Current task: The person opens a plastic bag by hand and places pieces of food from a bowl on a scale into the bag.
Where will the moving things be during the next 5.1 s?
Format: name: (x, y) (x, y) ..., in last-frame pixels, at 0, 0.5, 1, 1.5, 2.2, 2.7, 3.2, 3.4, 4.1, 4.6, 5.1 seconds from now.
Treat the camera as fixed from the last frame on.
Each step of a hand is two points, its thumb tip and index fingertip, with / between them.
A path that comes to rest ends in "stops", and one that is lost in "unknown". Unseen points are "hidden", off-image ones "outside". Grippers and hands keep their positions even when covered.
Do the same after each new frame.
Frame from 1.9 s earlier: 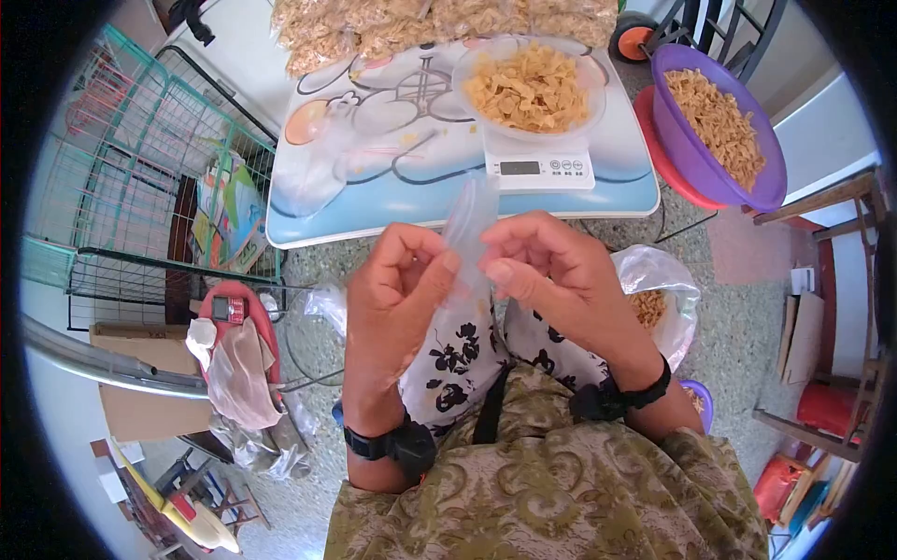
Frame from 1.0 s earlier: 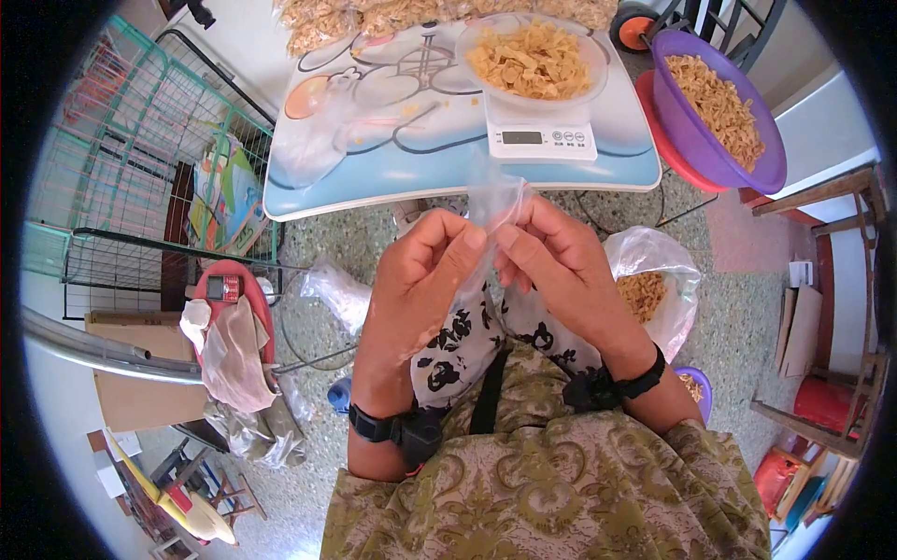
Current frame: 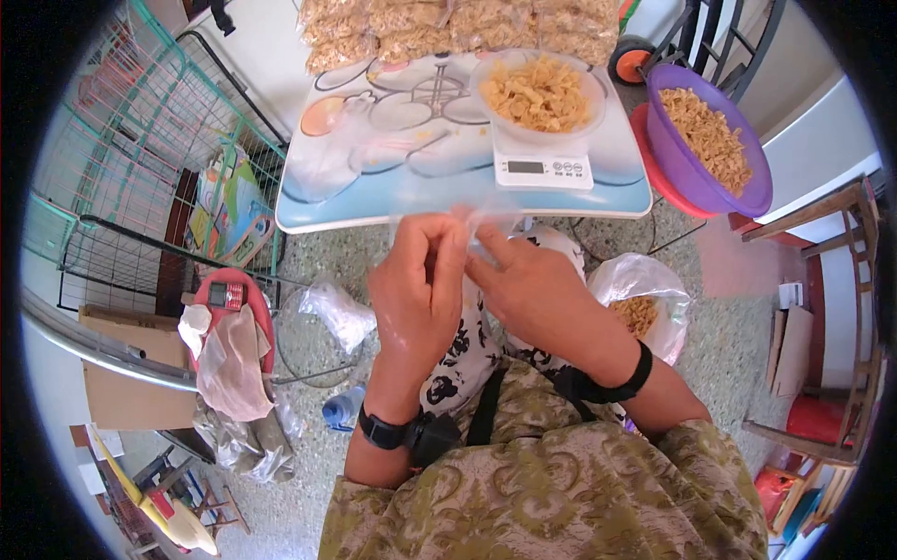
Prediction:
clear zip plastic bag: (469, 227) (457, 243) (445, 235) (452, 205) (433, 204) (430, 226) (406, 197) (370, 178) (439, 96) (448, 97) (446, 110)
left hand: (455, 225)/(445, 229) (422, 212)/(422, 220) (396, 204)/(401, 211) (361, 210)/(358, 217) (385, 205)/(383, 207) (386, 200)/(383, 198) (360, 182)/(360, 186) (319, 160)/(320, 161) (413, 87)/(411, 84) (422, 85)/(421, 81) (415, 95)/(416, 88)
right hand: (492, 272)/(478, 247) (483, 284)/(463, 260) (517, 226)/(527, 194) (483, 192)/(493, 185) (474, 206)/(495, 190) (473, 275)/(460, 242) (488, 245)/(471, 223) (560, 211)/(555, 177) (583, 102)/(591, 67) (540, 105)/(537, 72) (560, 72)/(561, 58)

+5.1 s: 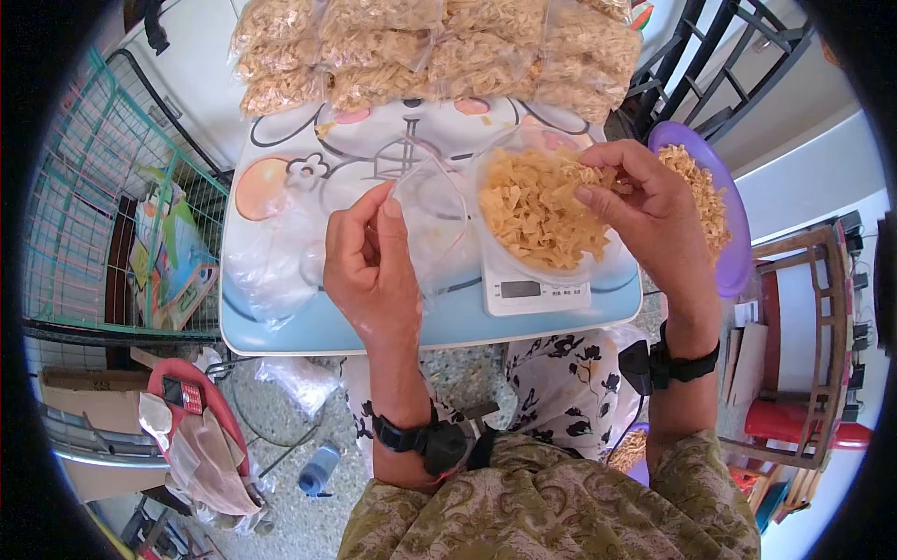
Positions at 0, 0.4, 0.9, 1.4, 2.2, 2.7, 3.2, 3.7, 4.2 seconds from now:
bunch of yellow food strips: hidden hidden hidden hidden hidden hidden (547, 179) (587, 139) (604, 149)
left hand: (389, 203)/(389, 188) (402, 203)/(399, 186) (370, 221)/(373, 203) (385, 211)/(388, 196) (392, 210)/(396, 191) (399, 207)/(398, 187) (399, 207)/(398, 186) (375, 211)/(369, 189) (406, 209)/(396, 188)
right hand: (589, 189)/(593, 166) (589, 179)/(586, 158) (587, 182)/(586, 157) (565, 201)/(561, 167) (595, 169)/(598, 160) (577, 188)/(581, 145) (547, 190)/(536, 144) (593, 148)/(594, 141) (619, 139)/(610, 129)

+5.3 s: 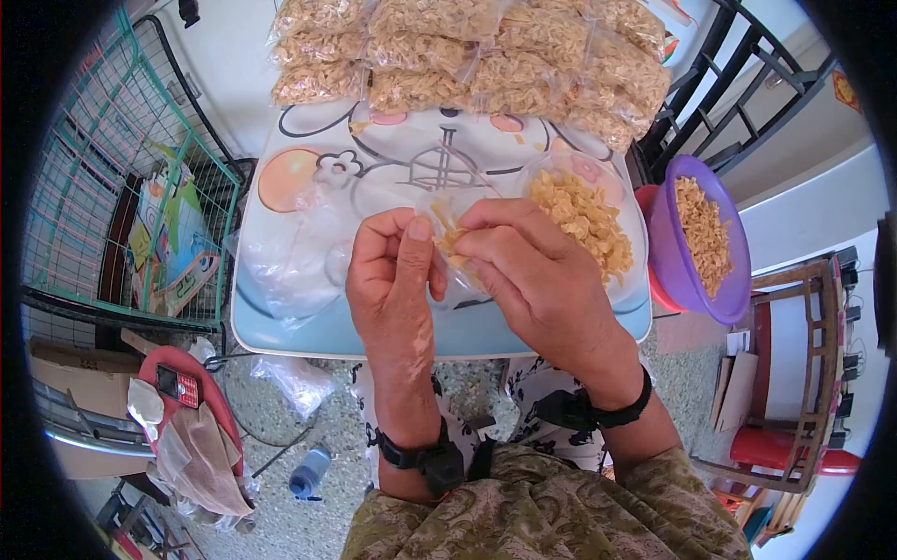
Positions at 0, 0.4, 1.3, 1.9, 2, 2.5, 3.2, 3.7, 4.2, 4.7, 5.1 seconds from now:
clear zip plastic bag: (455, 252) (466, 251) (447, 252) (454, 236) (464, 237) (466, 233) (464, 232) (463, 232) (461, 233) (466, 236) (459, 260)
bunch of yellow food strips: (451, 238) (470, 243) (442, 266) (440, 261) (445, 258) (451, 253) (453, 252) (453, 252) (451, 254) (455, 262) hidden
bunch of yellow food strips: hidden hidden hidden hidden hidden hidden hidden (610, 232) (651, 185) (630, 189) (454, 222)
right hand: (486, 257)/(478, 242) (491, 241)/(481, 216) (469, 273)/(451, 238) (617, 258)/(631, 220) (601, 268)/(616, 221) (633, 249)/(632, 219) (622, 258)/(626, 203) (621, 239)/(621, 213) (677, 197)/(670, 178) (660, 206)/(648, 176) (486, 237)/(479, 211)

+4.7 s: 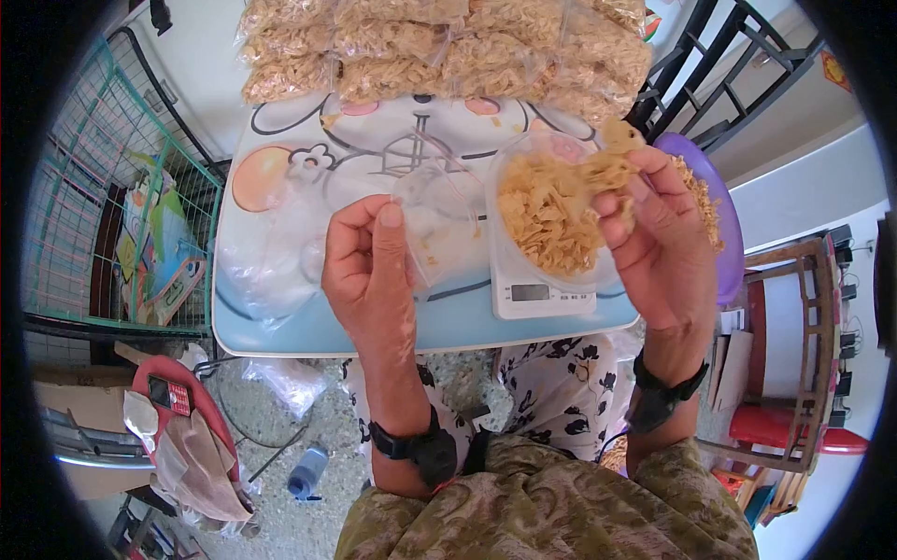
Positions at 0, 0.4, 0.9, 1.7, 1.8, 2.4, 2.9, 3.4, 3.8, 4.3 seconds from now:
clear zip plastic bag: (437, 224) (430, 250) (426, 249) (392, 246) (389, 246) (356, 256) (419, 229) (437, 225) (425, 227) (426, 225)
bunch of yellow food strips: (611, 165) (422, 210) (424, 245) (382, 251) (380, 250) (348, 256) hidden hidden hidden hidden
left hand: (386, 205)/(388, 202) (387, 210)/(392, 207) (388, 219)/(396, 215) (334, 220)/(344, 215) (327, 223)/(337, 218) (268, 257)/(272, 246) (377, 217)/(376, 210) (394, 212)/(392, 205) (381, 215)/(383, 205) (383, 214)/(381, 206)
right hand: (645, 182)/(630, 151) (456, 224)/(447, 197) (432, 240)/(435, 233) (471, 217)/(445, 200) (478, 225)/(452, 207) (455, 269)/(427, 259) (602, 215)/(609, 174) (540, 229)/(534, 172) (581, 199)/(583, 190) (533, 215)/(527, 180)

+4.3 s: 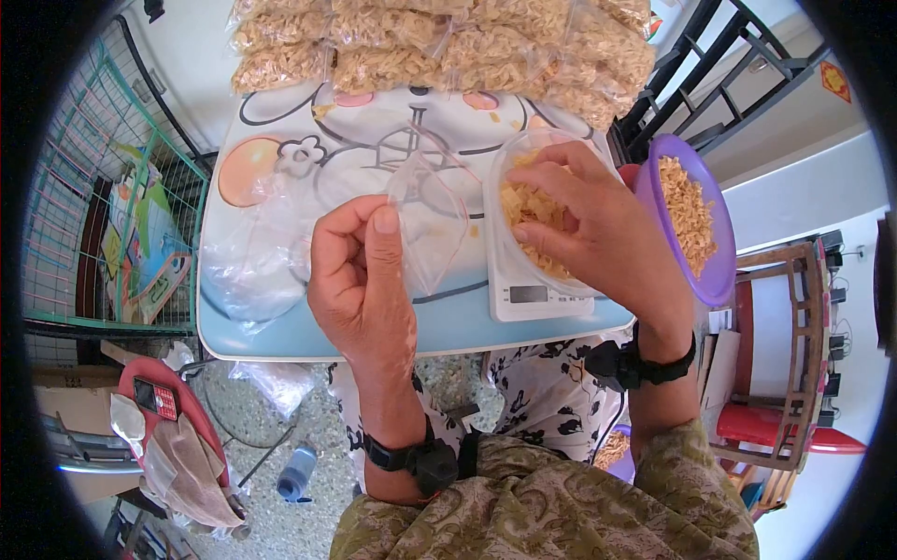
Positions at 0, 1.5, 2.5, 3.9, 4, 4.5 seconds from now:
clear zip plastic bag: (428, 224) (427, 224) (433, 228) (407, 268) (391, 265) (398, 237)
bunch of yellow food strips: hidden (569, 212) (640, 158) hidden hidden (391, 248)
left hand: (381, 211)/(379, 202) (382, 209)/(380, 199) (385, 210)/(386, 203) (357, 237)/(364, 234) (348, 231)/(357, 229) (338, 226)/(342, 213)
right hand: (537, 216)/(533, 179) (579, 202)/(580, 182) (665, 169)/(662, 149) (438, 314)/(422, 288) (427, 304)/(409, 278) (601, 253)/(599, 208)

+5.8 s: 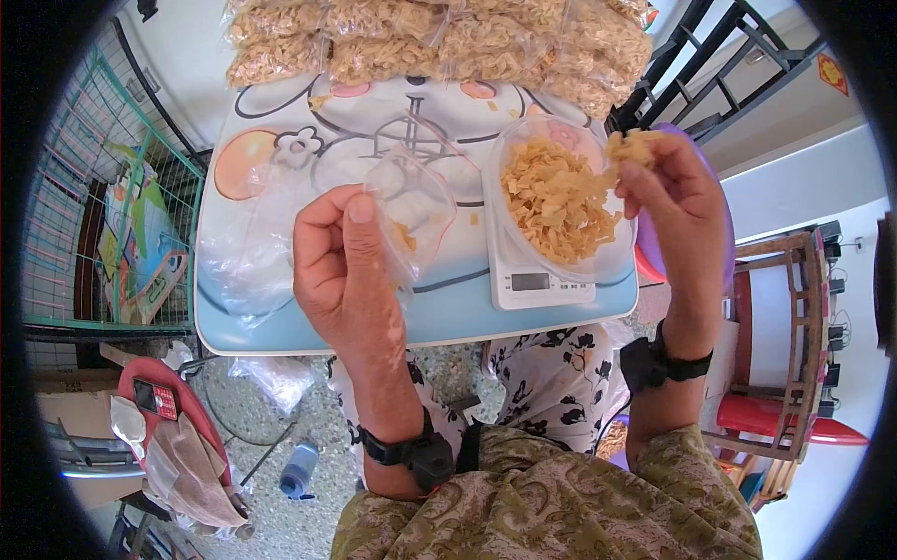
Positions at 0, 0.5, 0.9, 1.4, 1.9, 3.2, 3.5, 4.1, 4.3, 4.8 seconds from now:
clear zip plastic bag: (411, 214) (413, 216) (413, 217) (413, 216) (418, 219) (401, 245) (406, 238) (416, 223) stops
bunch of yellow food strips: (626, 154) (587, 194) (579, 201) (587, 195) (630, 152) hidden hidden (414, 241) stops
small pinch of yellow food strips: hidden hidden hidden hidden hidden hidden hidden hidden (548, 156) (606, 161)
right hand: (629, 164)/(630, 145) (593, 217)/(598, 163) (578, 224)/(581, 173) (591, 204)/(591, 184) (662, 167)/(650, 148) (422, 236)/(432, 225) (441, 269)/(417, 251) (575, 158)/(572, 133) (548, 163)/(554, 142) (616, 145)/(614, 138)

